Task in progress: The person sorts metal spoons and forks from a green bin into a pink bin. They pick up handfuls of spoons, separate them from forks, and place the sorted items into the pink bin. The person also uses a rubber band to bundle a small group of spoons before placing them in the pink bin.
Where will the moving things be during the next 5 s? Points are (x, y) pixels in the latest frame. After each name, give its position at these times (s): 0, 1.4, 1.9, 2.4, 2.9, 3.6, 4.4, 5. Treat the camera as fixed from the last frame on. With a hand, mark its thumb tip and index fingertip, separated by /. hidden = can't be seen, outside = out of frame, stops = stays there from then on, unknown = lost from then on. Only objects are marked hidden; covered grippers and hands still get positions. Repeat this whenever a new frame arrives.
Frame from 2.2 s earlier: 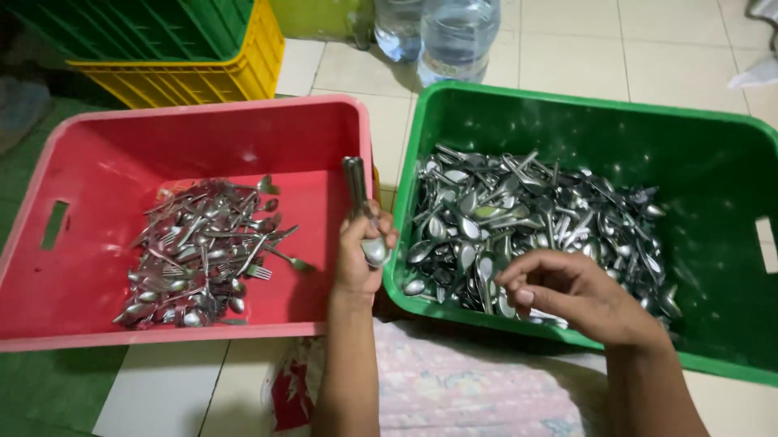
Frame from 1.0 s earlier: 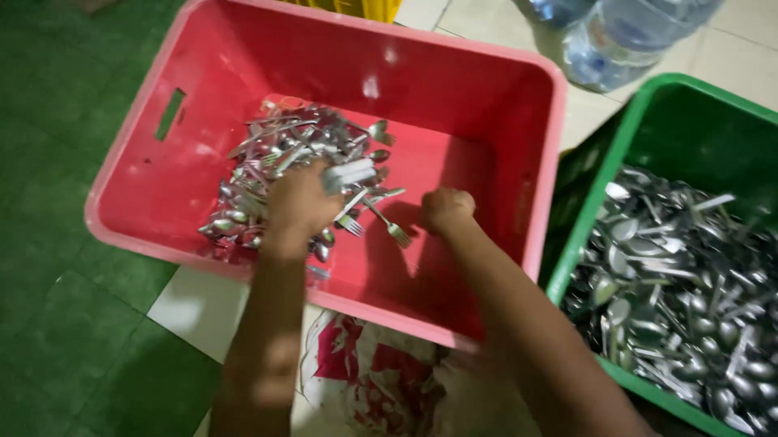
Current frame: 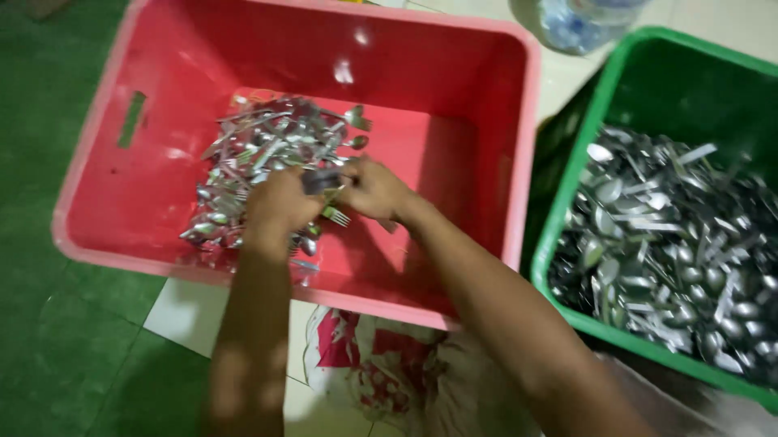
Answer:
bundle of metal spoons: (321, 182) (716, 265) (686, 256) (645, 227) (695, 270) (673, 251) (668, 276) (644, 215)
yellow rubber band: hidden (751, 284) outside (729, 296) outside (694, 291) (768, 274) (714, 281)
left hand: (313, 202)/(305, 184) (746, 294)/(724, 263) (698, 282)/(687, 258) (678, 254)/(660, 245) (686, 299)/(681, 275) (690, 279)/(683, 270) (665, 295)/(679, 266) (658, 241)/(641, 236)
right hand: (346, 201)/(362, 201) (755, 297)/(773, 303) outside (773, 334)/(737, 346) outside (759, 347)/(729, 367) (744, 307)/(772, 226) (743, 364)/(737, 371)

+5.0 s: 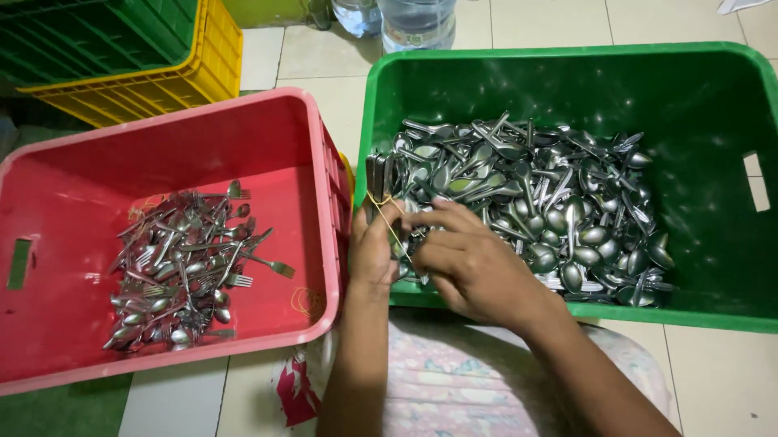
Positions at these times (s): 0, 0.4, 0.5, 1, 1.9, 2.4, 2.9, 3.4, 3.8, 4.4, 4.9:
bundle of metal spoons: (381, 188) (375, 198) (378, 197) (410, 221) (400, 216) (414, 214) (424, 212) (417, 213) (424, 216) (433, 241) (429, 209)
yellow rubber band: (387, 218) (412, 216) (407, 212) (408, 223) (402, 223) (427, 237) (430, 231) (420, 214) (420, 215) (440, 233) (443, 217)
left hand: (398, 203)/(390, 203) (404, 203)/(397, 205) (407, 206)/(394, 203) (422, 233)/(412, 214) (417, 233)/(410, 221) (432, 225)/(431, 229) (444, 230)/(436, 228) (437, 234)/(428, 208) (433, 248)/(417, 211) (433, 257)/(431, 226) (430, 241)/(384, 198)
right hand: (430, 268)/(429, 274) (448, 221)/(438, 170) (437, 198)/(433, 148) (451, 183)/(440, 151) (451, 258)/(438, 256) (462, 258)/(444, 276) (475, 244)/(449, 269) (461, 212)/(456, 177) (483, 182)/(459, 174) (461, 228)/(460, 216) (459, 238)/(448, 209)

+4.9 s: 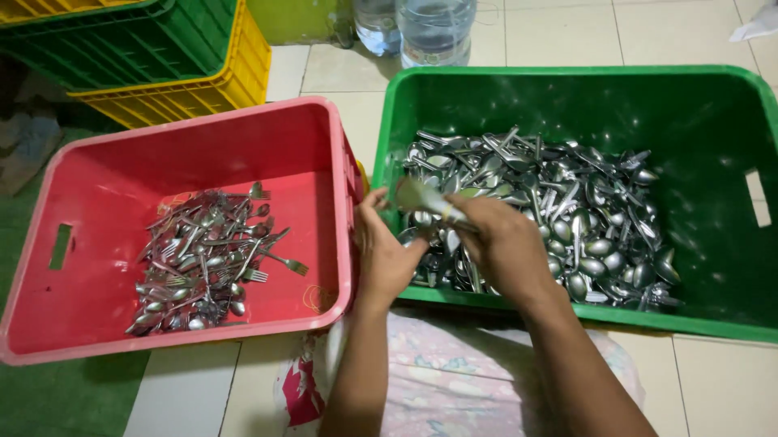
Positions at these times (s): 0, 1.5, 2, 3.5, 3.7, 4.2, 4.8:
stack of metal soup spoons: hidden hidden hidden hidden (561, 168) (587, 134) (558, 143)
metal soup spoon: hidden hidden hidden hidden hidden (533, 141) (547, 151)
left hand: (433, 236)/(392, 194) (322, 200)/(317, 199) (300, 148)/(290, 144) (486, 199)/(478, 205) (497, 173)/(487, 176) (532, 146)/(537, 159) (541, 159)/(544, 170)
right hand: (459, 232)/(449, 204) (582, 299)/(584, 274) (546, 276)/(555, 274) (554, 193)/(544, 181) (561, 172)/(554, 154) (584, 123)/(570, 115) (543, 147)/(546, 129)

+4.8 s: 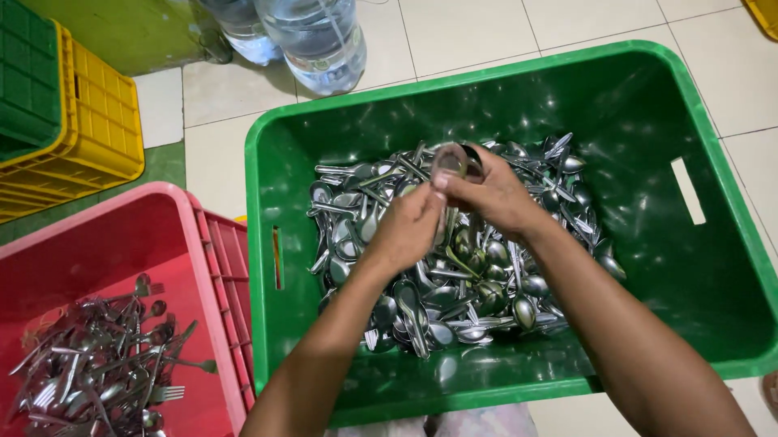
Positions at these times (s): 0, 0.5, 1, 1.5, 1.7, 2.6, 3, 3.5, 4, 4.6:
stack of metal soup spoons: (456, 170) (452, 210) (460, 210) (530, 141) (519, 148) (468, 185) (454, 207) (477, 186) (483, 178) (479, 180)
metal soup spoon: hidden hidden hidden (406, 182) (418, 164) hidden hidden hidden hidden hidden
left hand: (439, 198)/(448, 204) (402, 244)/(399, 235) (385, 233)/(395, 239) (383, 184)/(375, 174) (393, 180)/(386, 166) (408, 240)/(408, 226) (437, 217)/(428, 179) (354, 255)/(345, 241) (412, 258)/(416, 236) (413, 205)/(413, 200)
right hand: (439, 179)/(441, 151) (450, 230)/(451, 219) (456, 234)/(464, 223) (533, 127)/(537, 111) (512, 128)/(516, 118) (462, 202)/(452, 171) (442, 236)/(434, 205) (460, 186)/(455, 185) (467, 181)/(458, 163) (474, 180)/(458, 149)

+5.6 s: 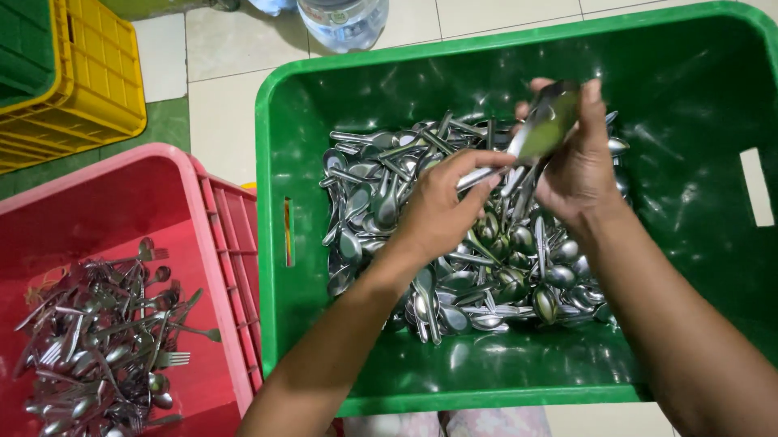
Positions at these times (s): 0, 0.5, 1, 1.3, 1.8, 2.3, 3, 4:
stack of metal soup spoons: (545, 131) (535, 143) (459, 212) (474, 193) (510, 147) (521, 140) (488, 166) (468, 189)
left hand: (491, 186)/(508, 158) (445, 194)/(460, 138) (389, 205)/(378, 196) (394, 215)/(378, 196) (437, 168)/(432, 160) (424, 185)/(430, 168) (452, 170)/(456, 156) (431, 201)/(431, 197)
right hand: (586, 90)/(532, 85) (519, 140)/(516, 105) (474, 245)/(451, 218) (477, 230)/(462, 207) (496, 147)/(487, 139) (511, 139)/(510, 111) (458, 189)/(469, 148) (456, 210)/(454, 177)

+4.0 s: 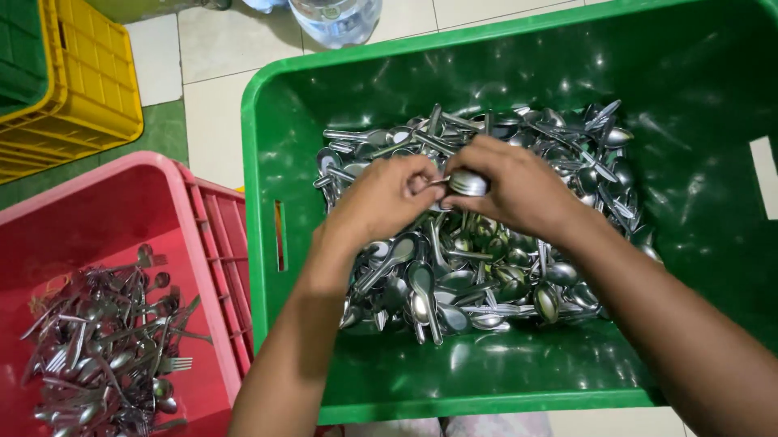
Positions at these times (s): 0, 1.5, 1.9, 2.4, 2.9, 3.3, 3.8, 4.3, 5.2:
stack of metal soup spoons: (468, 183) (509, 143) (521, 129) (537, 131) (521, 131) (502, 151) (492, 167) (478, 190) (528, 135)
left hand: (429, 196)/(430, 192) (418, 196)/(415, 171) (421, 151)/(417, 153) (430, 167)/(427, 159) (409, 160)/(418, 146) (456, 153)/(457, 130) (433, 185)/(427, 171) (444, 185)/(443, 175) (485, 177)/(488, 192)
right hand: (456, 205)/(453, 171) (489, 154)/(478, 134) (478, 145)/(493, 115) (534, 128)/(515, 97) (480, 149)/(492, 117) (492, 170)/(475, 141) (480, 184)/(470, 157) (466, 208)/(458, 179) (495, 134)/(503, 110)

